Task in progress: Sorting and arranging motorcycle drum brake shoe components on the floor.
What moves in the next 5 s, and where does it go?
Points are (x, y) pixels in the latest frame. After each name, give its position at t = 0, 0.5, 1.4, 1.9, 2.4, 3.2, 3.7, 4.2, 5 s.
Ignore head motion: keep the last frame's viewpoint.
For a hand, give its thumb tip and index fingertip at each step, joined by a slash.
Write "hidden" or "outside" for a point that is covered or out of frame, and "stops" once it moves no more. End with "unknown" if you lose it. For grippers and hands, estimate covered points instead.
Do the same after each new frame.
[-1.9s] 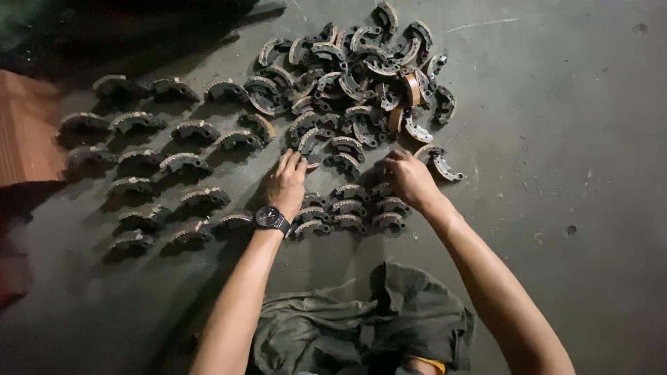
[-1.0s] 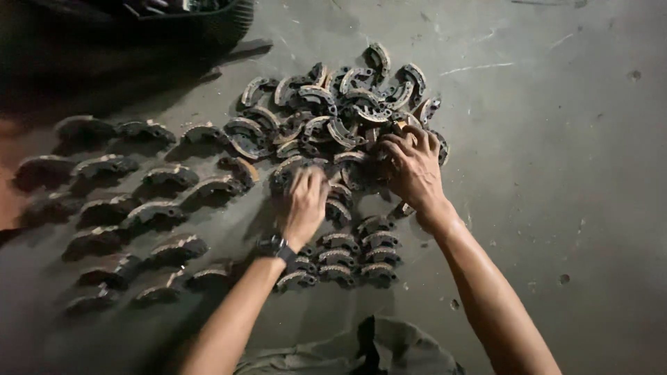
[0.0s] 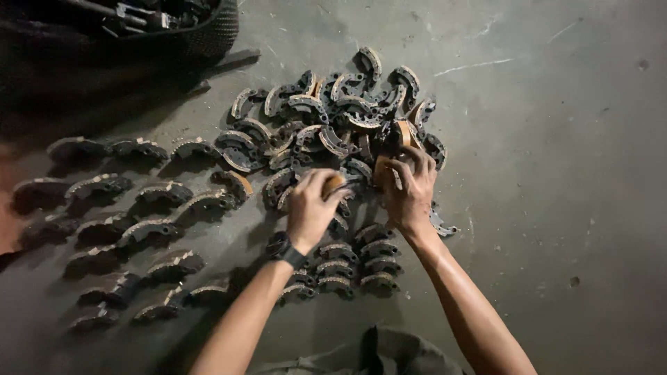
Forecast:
brake shoe with orange lining: (402, 133) (402, 133) (402, 133) (402, 133) (402, 133) (420, 128) (503, 116) hidden hidden
brake shoe with tan lining: (333, 185) (315, 186) (282, 238) (288, 246) stops
left hand: (341, 189)/(330, 179) (320, 200)/(319, 188) (262, 262)/(250, 237) (289, 262)/(266, 223) (267, 229)/(262, 207) (262, 236)/(269, 204) (257, 237)/(271, 205) (257, 238)/(268, 205) (255, 238)/(262, 211)
right hand: (386, 172)/(387, 161) (365, 139)/(376, 154) (291, 254)/(300, 235) (317, 240)/(309, 228) (353, 163)/(349, 153) (417, 150)/(432, 122) (492, 111)/(492, 109) (424, 158)/(425, 147) (353, 190)/(353, 172)

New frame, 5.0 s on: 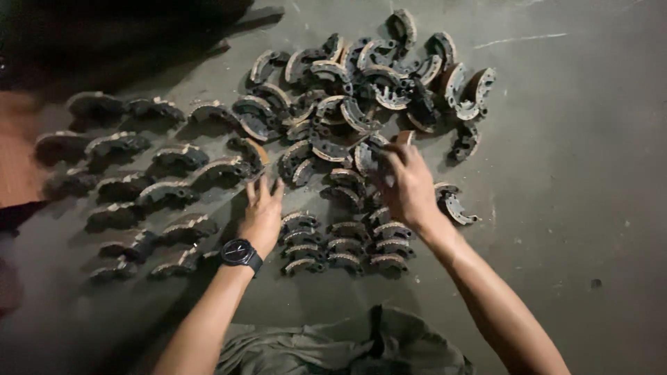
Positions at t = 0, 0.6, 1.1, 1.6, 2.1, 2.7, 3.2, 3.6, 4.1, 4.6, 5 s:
silver brake shoe with tan lining: (456, 210) (456, 210) (456, 210) (456, 210) (456, 210) (456, 210) (456, 210) (456, 210) (468, 206) (468, 123) (468, 123)
curved grey brake shoe: (445, 190) (445, 190) (445, 190) (445, 190) (445, 190) (445, 190) (445, 190) (445, 190) (445, 190) (436, 193) (471, 148)
curved grey brake shoe: hidden hidden (425, 107) (400, 128) (338, 191) (296, 202) stops
dark grey brake shoe: hidden hidden hidden hidden hidden (407, 130) (507, 115) (469, 140) (469, 140) (469, 140) hidden
left hand: (269, 208)/(278, 181) (267, 205)/(274, 180) (273, 206)/(278, 182) (271, 208)/(277, 182) (272, 202)/(275, 182) (259, 210)/(269, 182) (310, 206)/(296, 206) (336, 178)/(322, 128) (325, 174)/(314, 120) (321, 164)/(311, 119) (313, 150)/(310, 120)
right hand: (377, 169)/(379, 150) (362, 141)/(361, 114) (404, 114)/(415, 97) (407, 129)/(401, 115) (319, 208)/(320, 191) (385, 150)/(386, 147) (518, 105)/(515, 110) (500, 139)/(496, 126) (475, 220)/(475, 208) (448, 206)/(444, 185) (447, 146)/(463, 142)

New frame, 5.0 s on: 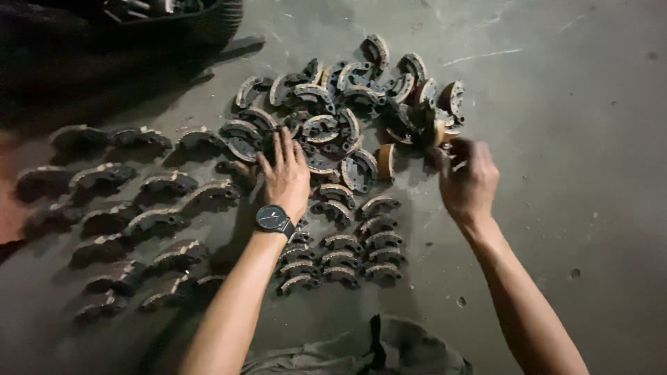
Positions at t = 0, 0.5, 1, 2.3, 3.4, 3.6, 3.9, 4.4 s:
brake shoe with orange lining: (386, 161) (388, 148) hidden hidden hidden hidden hidden hidden
left hand: (297, 168)/(292, 140) (295, 168)/(290, 140) (293, 170)/(289, 143) (295, 171)/(290, 142) (245, 127)/(243, 128) outside (294, 156)/(288, 148) (304, 173)/(307, 146)
right hand: (426, 157)/(440, 152) (382, 154)/(390, 140) (370, 123)/(374, 100) (360, 136)/(377, 98) (385, 146)/(382, 106) (381, 151)/(383, 108) (385, 163)/(386, 107) (388, 150)/(384, 106)

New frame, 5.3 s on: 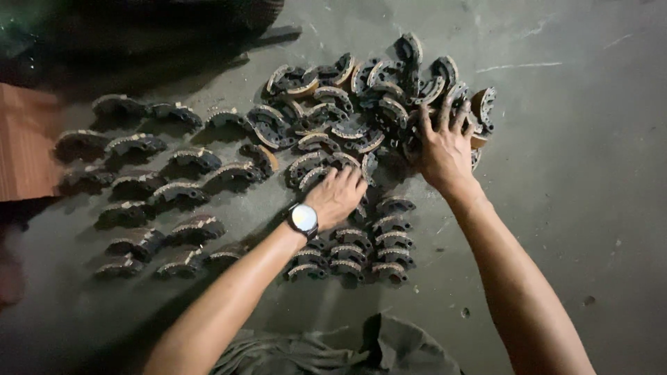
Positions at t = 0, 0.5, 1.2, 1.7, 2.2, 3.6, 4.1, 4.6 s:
dark worn brake shoe: (119, 105) (119, 105) (119, 105) (119, 105) (119, 105) (119, 105) (143, 90) (112, 108)
brake shoe with pale edge: (356, 194) (348, 152) hidden hidden hidden hidden hidden hidden
brake shoe with pale edge: (355, 211) (346, 162) hidden hidden hidden hidden hidden hidden
dark grey brake shoe: hidden hidden hidden (427, 131) (432, 259) hidden hidden hidden
left hand: (348, 195)/(355, 187) (355, 183)/(345, 152) (321, 235)/(319, 215) (345, 271)/(347, 255) (298, 280)/(298, 271) (54, 123)/(47, 115) (132, 95)/(134, 82) (90, 122)/(85, 87)
right hand: (418, 148)/(424, 103) (422, 146)/(422, 103) (457, 112)/(476, 93) (413, 131)/(437, 102) (425, 255)/(424, 249) unknown

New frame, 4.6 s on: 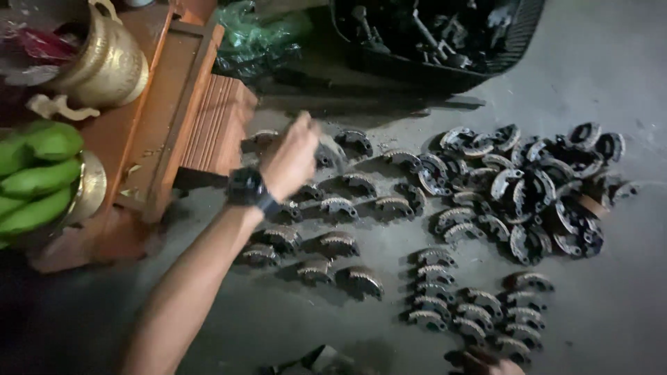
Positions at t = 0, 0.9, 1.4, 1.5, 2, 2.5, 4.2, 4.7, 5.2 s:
dark worn brake shoe: (325, 148) outside outside outside outside outside (324, 146) (319, 134) (319, 134)
dark worn brake shoe: (354, 142) (354, 142) (354, 142) (354, 142) (354, 142) (354, 142) (354, 142) (375, 154) (378, 150)
dark grey brake shoe: hidden outside outside outside (462, 369) outside hidden hidden hidden
left hand: (304, 154)/(315, 127) outside outside/(457, 368) outside/(459, 370) outside/(430, 355) outside/(431, 361) (317, 150)/(317, 142) (378, 144)/(385, 136) (374, 141)/(376, 139)

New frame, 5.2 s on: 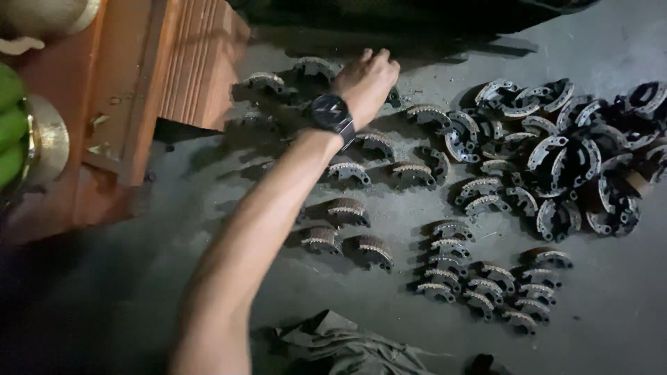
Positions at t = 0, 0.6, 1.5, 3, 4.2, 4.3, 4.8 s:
dark worn brake shoe: (384, 92) (540, 349) outside outside outside stops
left hand: (381, 80)/(383, 77) (535, 367)/(531, 357) outside outside/(472, 374) (466, 370)/(465, 361) (454, 360)/(453, 353) (438, 348)/(438, 341)
right hand: (537, 368)/(527, 346) (512, 358)/(516, 320) outside (654, 360)/outside (637, 265)/(644, 259) (597, 295)/(605, 278) outside/(469, 356)

